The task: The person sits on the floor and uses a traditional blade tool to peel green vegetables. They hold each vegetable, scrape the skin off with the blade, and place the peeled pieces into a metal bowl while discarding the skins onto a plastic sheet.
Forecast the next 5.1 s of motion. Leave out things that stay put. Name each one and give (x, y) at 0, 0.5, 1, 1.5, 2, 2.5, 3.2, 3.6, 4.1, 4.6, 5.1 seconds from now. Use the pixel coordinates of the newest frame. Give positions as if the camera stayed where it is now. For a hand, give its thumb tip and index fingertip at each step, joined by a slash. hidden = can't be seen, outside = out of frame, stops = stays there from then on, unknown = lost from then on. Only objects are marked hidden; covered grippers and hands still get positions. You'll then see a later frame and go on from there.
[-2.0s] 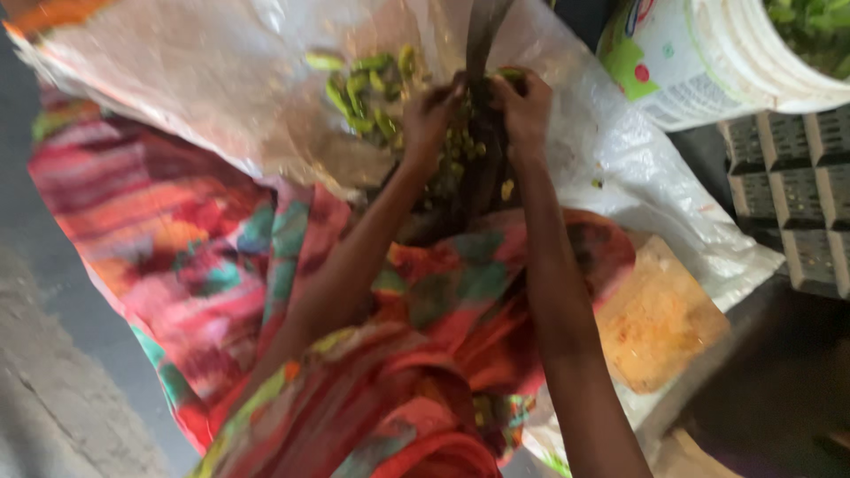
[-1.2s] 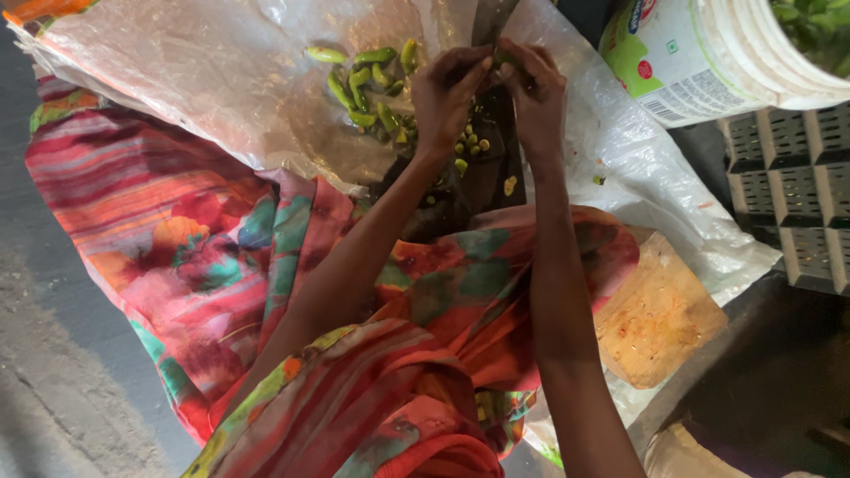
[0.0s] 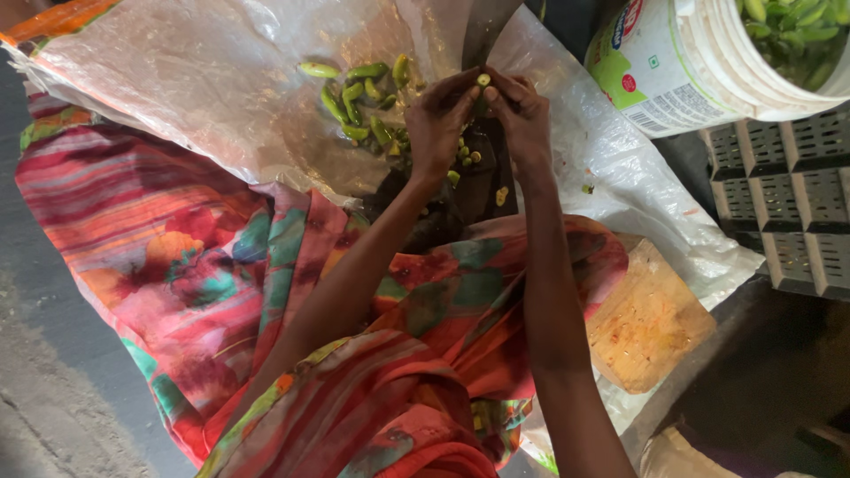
small green ivy gourd: (483, 90) (489, 85) (468, 89) (481, 76) (480, 79) (483, 63) (504, 101) (487, 91) (485, 71) (474, 76) (469, 76)
left hand: (476, 91)/(473, 72) (474, 81)/(472, 68) (455, 88)/(455, 78) (467, 76)/(469, 70) (463, 68)/(471, 67) (480, 64)/(482, 53) (475, 95)/(482, 85) (447, 96)/(470, 72) (477, 73)/(474, 61) (463, 69)/(466, 60) (462, 78)/(462, 70)
right hand: (487, 92)/(485, 71) (498, 77)/(490, 61) (491, 81)/(473, 84) (497, 71)/(482, 71) (494, 88)/(490, 71) (494, 68)/(498, 44) (536, 78)/(516, 85) (476, 97)/(485, 86) (493, 70)/(492, 52) (489, 63)/(483, 52) (487, 72)/(478, 74)

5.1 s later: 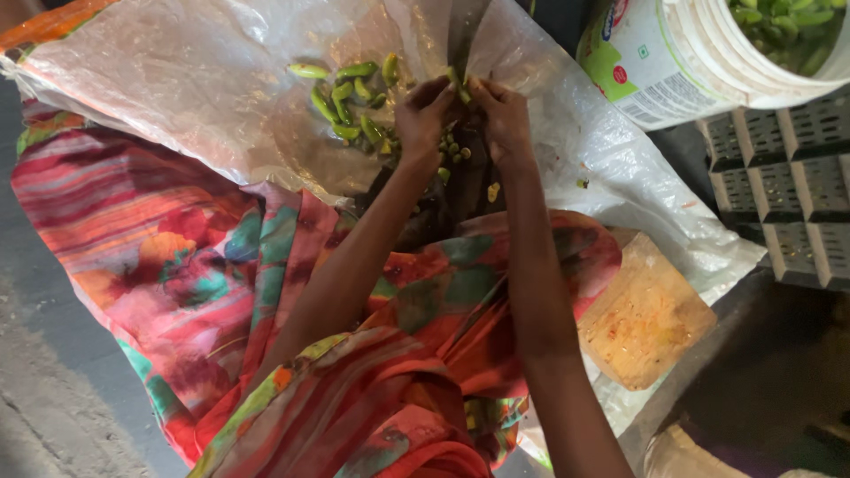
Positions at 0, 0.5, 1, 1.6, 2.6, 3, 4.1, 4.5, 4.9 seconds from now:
plump green ivy gourd: (371, 130) (371, 130) (371, 130) (371, 130) (371, 130) (371, 130) (464, 130) (488, 90) (499, 74)
left hand: (451, 88)/(451, 81) (446, 97)/(450, 91) (461, 89)/(462, 80) (466, 80)/(461, 68) (506, 181)/(505, 163) (413, 170)/(407, 158) (462, 151)/(455, 110) (449, 97)/(447, 72) (468, 79)/(469, 70)
right hand: (475, 82)/(467, 85) (483, 86)/(475, 80) (484, 96)/(482, 79) (483, 93)/(479, 76) (520, 184)/(502, 172) (685, 38)/(625, 8) (476, 137)/(484, 114) (502, 91)/(503, 75) (497, 83)/(505, 62)

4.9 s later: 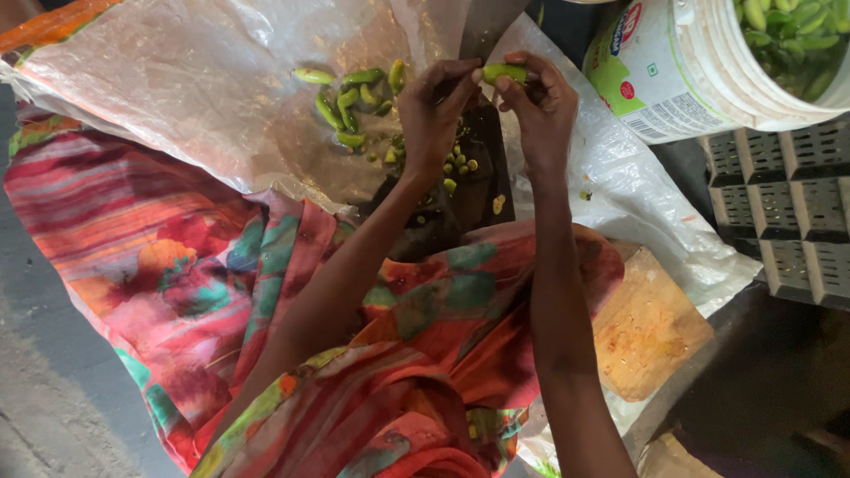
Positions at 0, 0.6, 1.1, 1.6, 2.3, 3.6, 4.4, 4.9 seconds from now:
plump green ivy gourd: (505, 74) (496, 92) (485, 85) (486, 86) (492, 89) (488, 81) (497, 79) (496, 79)
left hand: (472, 77)/(473, 68) (460, 95)/(463, 89) (473, 93)/(471, 74) (476, 90)/(473, 69) (484, 88)/(481, 68) (478, 80)/(474, 47) (483, 80)/(479, 54) (482, 81)/(479, 60)
right hand: (501, 82)/(510, 60) (500, 95)/(503, 86) (491, 88)/(490, 61) (495, 83)/(489, 62) (501, 91)/(495, 62) (495, 80)/(484, 58) (502, 98)/(500, 64) (496, 101)/(501, 62)

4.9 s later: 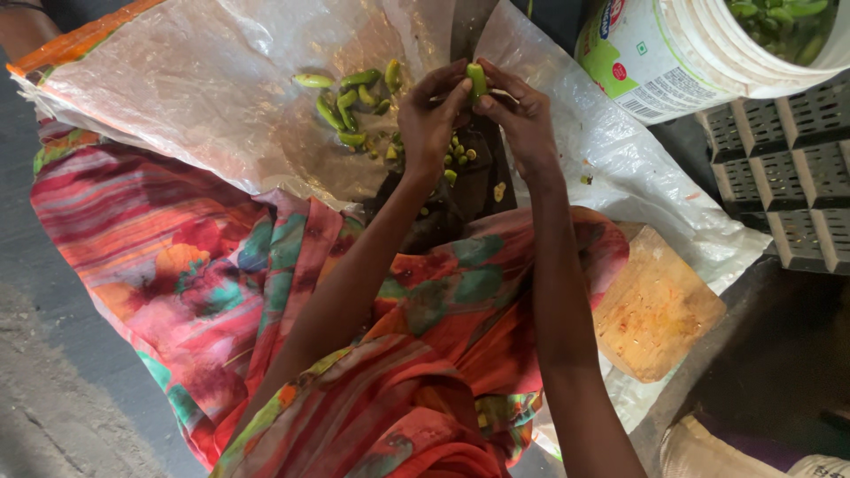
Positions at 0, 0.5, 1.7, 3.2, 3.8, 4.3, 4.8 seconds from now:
plump green ivy gourd: (477, 81) (482, 83) (480, 82) (464, 79) (449, 99) (452, 119) (460, 86)
left hand: (465, 84)/(462, 65) (464, 93)/(464, 73) (460, 83)/(459, 63) (451, 89)/(451, 72) (437, 92)/(437, 79) (411, 95)/(430, 86) (443, 93)/(445, 74)
right hand: (480, 103)/(482, 65) (492, 95)/(487, 65) (488, 80)/(483, 66) (462, 100)/(463, 61) (456, 83)/(450, 75) (481, 88)/(473, 91) (462, 95)/(467, 69)

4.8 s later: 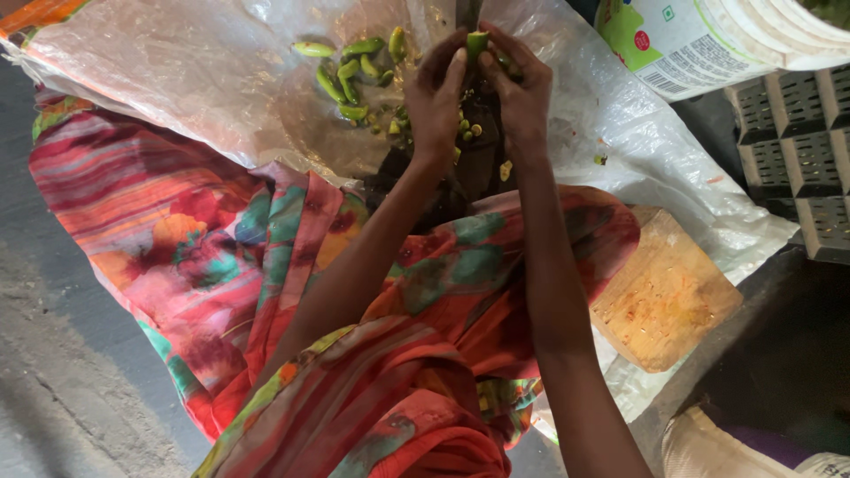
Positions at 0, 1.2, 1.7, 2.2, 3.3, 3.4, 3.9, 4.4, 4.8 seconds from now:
plump green ivy gourd: (478, 48) (504, 126) hidden hidden hidden hidden hidden hidden hidden
white plastic bucket with green label: (724, 37) (724, 37) (724, 37) (724, 37) (724, 37) (724, 37) outside outside outside
left hand: (460, 56)/(463, 34) (472, 118)/(471, 106) (378, 103)/(376, 92) (406, 52)/(402, 30) (706, 107)/(738, 61) (788, 69)/(837, 15) (762, 2)/(750, 1) (785, 7)/outside outside
right hand: (481, 59)/(487, 28) (531, 111)/(511, 105) unknown

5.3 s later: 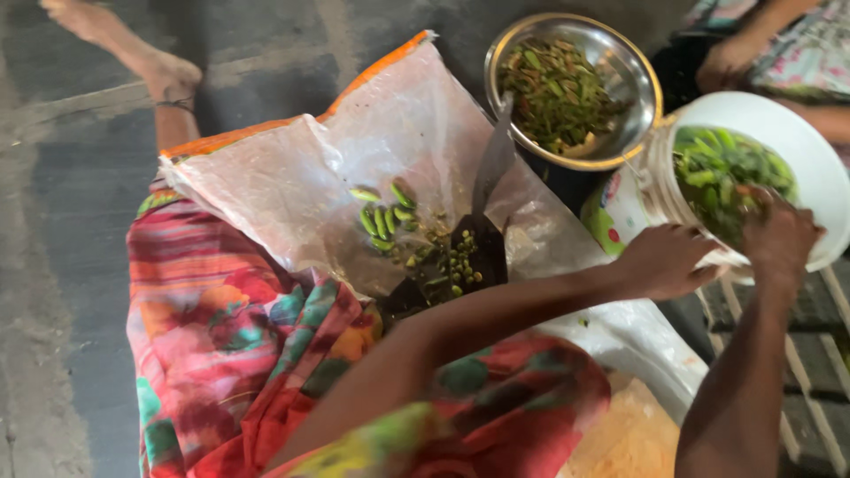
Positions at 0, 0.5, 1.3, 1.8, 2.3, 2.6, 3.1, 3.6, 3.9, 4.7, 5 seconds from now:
light green ivy gourd: hidden hidden (595, 232) (608, 241) (594, 241) (597, 242) (601, 239) (581, 224) (520, 214) (510, 216) (515, 207)
white plastic bucket with green label: (717, 190) (599, 190) stops
left hand: (726, 273)/(729, 247) (343, 184)/(374, 165) (375, 306)/(380, 305) (325, 288)/(365, 294) (213, 303)/(292, 389) (202, 374)/(292, 417) (201, 294)/(222, 304) (342, 259)/(359, 232) (456, 223)/(459, 207) (481, 218)/(482, 213) (493, 210)/(498, 202)
right hand: (743, 208)/(746, 192) (828, 225)/(839, 202) (608, 233)/(599, 228) (619, 241)/(616, 249) (604, 235)/(594, 232) (609, 235)/(600, 235) (612, 233)/(601, 228) (583, 232)/(586, 224) (519, 220)/(521, 201) (513, 214)/(514, 201) (513, 212)/(523, 194)

